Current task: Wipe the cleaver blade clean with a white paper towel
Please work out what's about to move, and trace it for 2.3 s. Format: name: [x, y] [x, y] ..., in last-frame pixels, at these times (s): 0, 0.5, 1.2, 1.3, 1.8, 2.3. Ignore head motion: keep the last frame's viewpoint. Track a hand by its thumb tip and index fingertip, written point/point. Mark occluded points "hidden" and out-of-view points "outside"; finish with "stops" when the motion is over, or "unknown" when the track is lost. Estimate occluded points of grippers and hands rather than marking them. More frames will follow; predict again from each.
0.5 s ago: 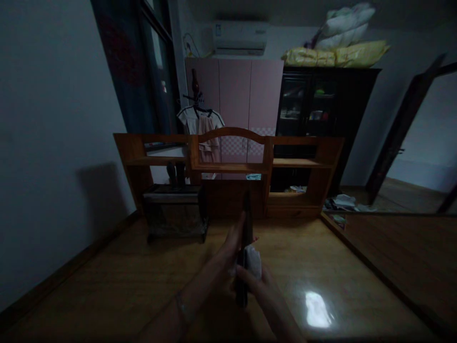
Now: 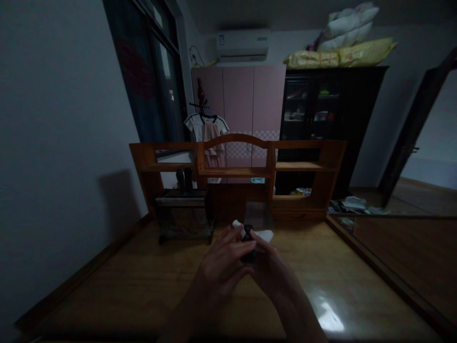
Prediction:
black-handled cleaver: [253, 227] [245, 219] [185, 156] [187, 161] [182, 163] [180, 167]
white paper towel: [263, 235] [278, 241] [292, 246] [286, 247] [274, 268] [264, 271]
left hand: [248, 275]/[254, 246] [242, 227]/[250, 216] [164, 116]/[164, 113] [167, 122]/[169, 121] [164, 124]/[166, 123] [164, 131]/[166, 131]

